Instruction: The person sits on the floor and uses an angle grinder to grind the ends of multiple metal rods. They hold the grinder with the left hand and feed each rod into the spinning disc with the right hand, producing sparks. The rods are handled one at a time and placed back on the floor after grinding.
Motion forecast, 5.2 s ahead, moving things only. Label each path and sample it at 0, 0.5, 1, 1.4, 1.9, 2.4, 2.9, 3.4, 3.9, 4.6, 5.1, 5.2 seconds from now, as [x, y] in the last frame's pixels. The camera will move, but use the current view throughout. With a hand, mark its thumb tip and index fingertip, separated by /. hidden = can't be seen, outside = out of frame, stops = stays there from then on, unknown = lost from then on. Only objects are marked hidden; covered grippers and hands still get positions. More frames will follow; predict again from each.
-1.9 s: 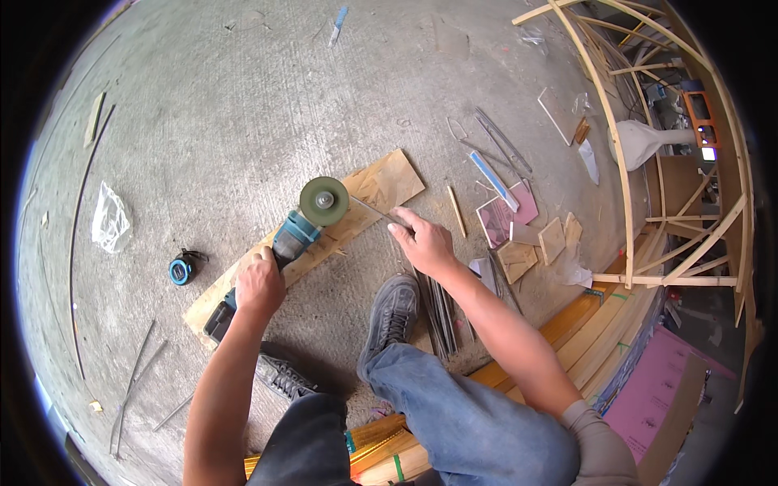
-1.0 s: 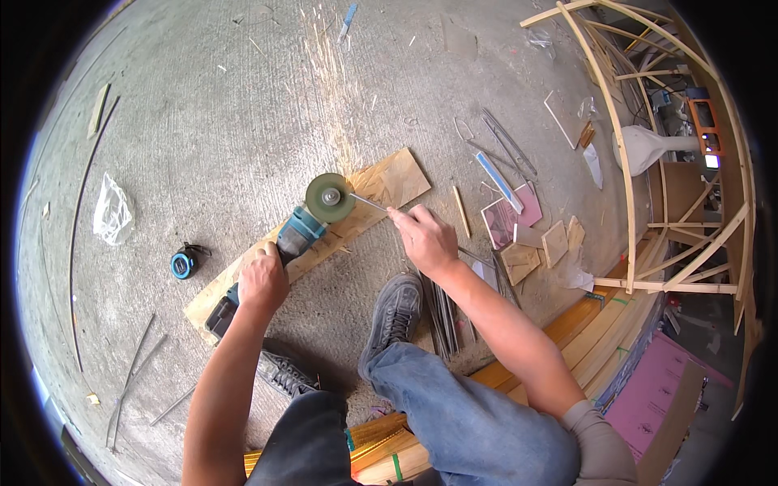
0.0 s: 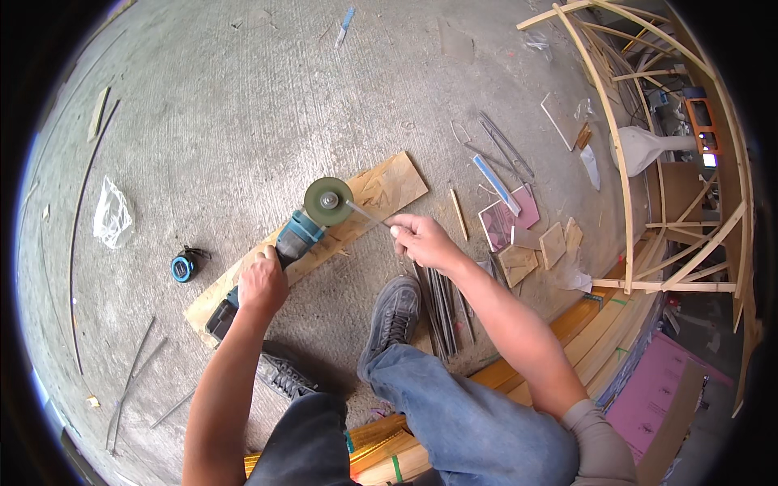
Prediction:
thin metal rod: [419, 241] [424, 226] [420, 228] [423, 233] [424, 240] [478, 271] [506, 290] hidden hidden hidden hidden hidden
thin metal rod: hidden hidden hidden hidden hidden hidden [455, 299] [449, 253] [416, 225] [421, 228] [425, 235] [424, 238]
right hand: [392, 235]/[387, 228] [400, 220]/[398, 208] [401, 223]/[392, 213] [405, 227]/[394, 214] [397, 226]/[398, 226] [451, 241]/[448, 244] [453, 289]/[461, 286] [440, 245]/[441, 239] [398, 219]/[399, 209] [399, 223]/[395, 215] [403, 228]/[399, 221] [402, 229]/[399, 224]

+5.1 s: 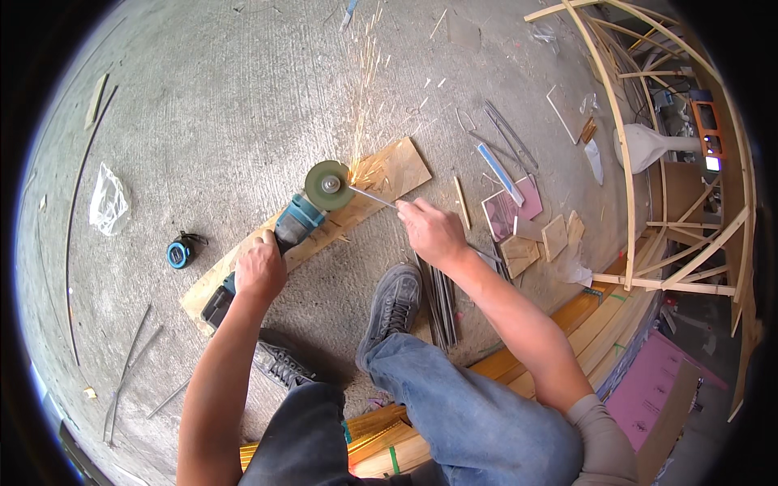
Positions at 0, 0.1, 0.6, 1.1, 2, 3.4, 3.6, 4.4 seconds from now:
thin metal rod: [428, 222] [427, 226] [421, 232] [409, 241] [475, 208] [420, 221] [422, 210] [424, 206]
right hand: [406, 215]/[401, 207] [404, 216]/[402, 210] [397, 216]/[396, 219] [398, 221]/[387, 226] [476, 199]/[467, 208] [398, 207]/[401, 198] [399, 201]/[400, 191] [398, 200]/[396, 196]

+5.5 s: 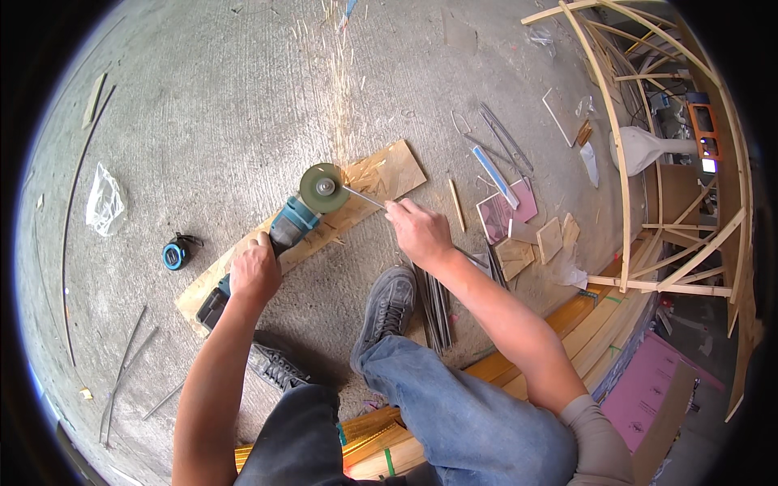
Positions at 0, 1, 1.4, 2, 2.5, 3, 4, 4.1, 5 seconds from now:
thin metal rod: [416, 225] [418, 227] [417, 226] [431, 189] [417, 133] [405, 129] [500, 280] [500, 280] hidden
thin metal rod: hidden hidden hidden hidden hidden hidden [438, 294] [439, 295] [415, 226]
right hand: [393, 215]/[389, 206] [391, 210]/[394, 219] [393, 206]/[395, 220] [406, 184]/[409, 188] [374, 162]/[378, 167] [364, 163]/[366, 166] [433, 287]/[442, 283] [433, 288]/[441, 284] [397, 215]/[403, 210]

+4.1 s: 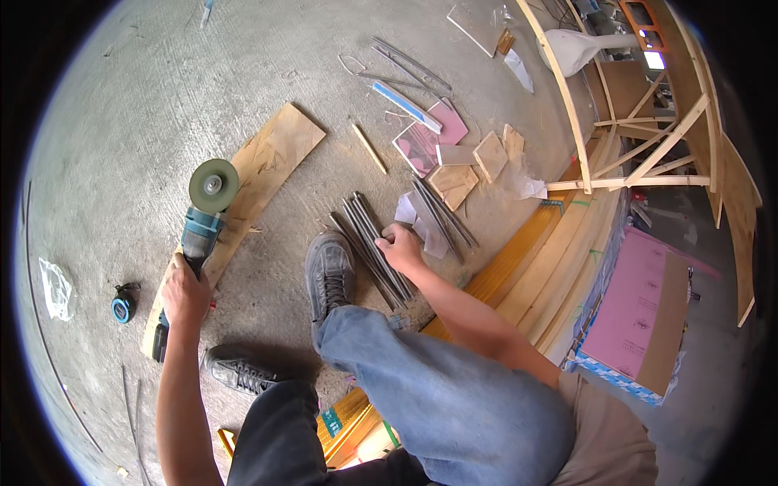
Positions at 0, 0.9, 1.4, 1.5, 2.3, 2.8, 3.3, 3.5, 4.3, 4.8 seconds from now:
thin metal rod: [387, 247] [325, 186] [323, 177] [321, 173] [319, 169] [324, 173] [326, 178] [324, 179] [326, 179] [319, 185]
right hand: [377, 241]/[385, 234] [301, 182]/[308, 174] [295, 175]/[298, 162] [294, 175]/[294, 161] [292, 173]/[283, 167] [296, 176]/[285, 167] [292, 180]/[286, 170] [289, 177]/[289, 172] [289, 172]/[296, 172] [288, 175]/[293, 191]

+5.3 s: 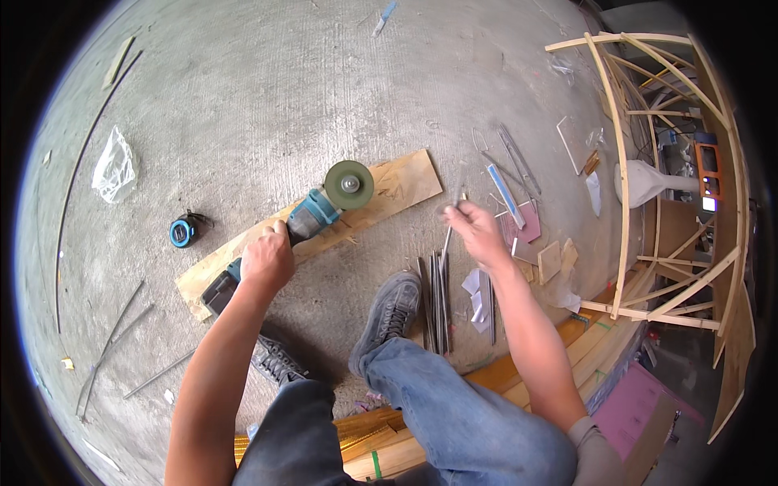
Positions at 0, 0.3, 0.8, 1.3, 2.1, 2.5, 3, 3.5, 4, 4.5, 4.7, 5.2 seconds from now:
thin metal rod: [453, 222] [496, 202] [519, 207] [448, 248] [438, 217] [439, 215] [437, 216] [435, 217] [434, 222] stops
right hand: [448, 210]/[440, 207] [497, 212]/[489, 184] [512, 215]/[500, 193] [422, 222]/[421, 218] [412, 205]/[417, 191] [414, 204]/[407, 194] [410, 207]/[402, 197] [411, 209]/[402, 198] [408, 210]/[403, 199] [409, 209]/[405, 198] stops

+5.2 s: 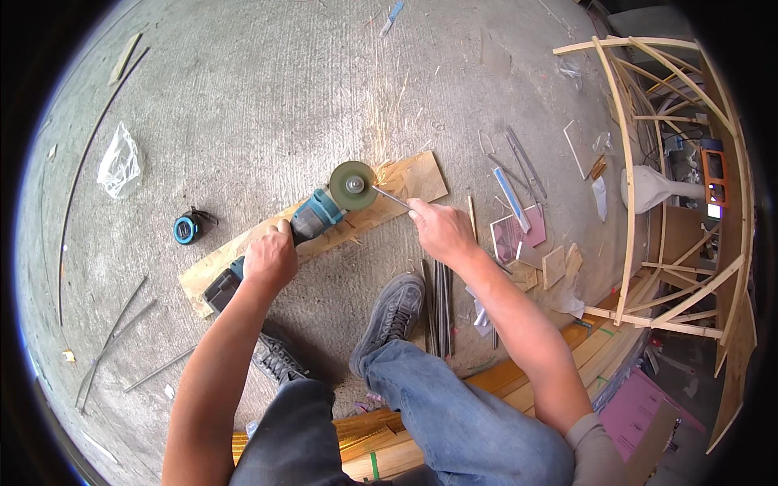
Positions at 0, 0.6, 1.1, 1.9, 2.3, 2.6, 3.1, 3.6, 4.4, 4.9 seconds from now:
thin metal rod: [440, 226] [438, 229] [430, 243] [495, 303] hidden hidden hidden hidden hidden hidden
thin metal rod: hidden hidden hidden [443, 305] [462, 288] [446, 243] [434, 226] [437, 223] [440, 218] [445, 218]
right hand: [414, 212]/[413, 205] [413, 213]/[411, 217] [412, 215]/[403, 231] [441, 299]/[446, 296] [459, 283]/[459, 279] [437, 231]/[437, 233] [413, 211]/[418, 206] [413, 208]/[417, 200] [418, 205]/[414, 194] [415, 205]/[407, 196]

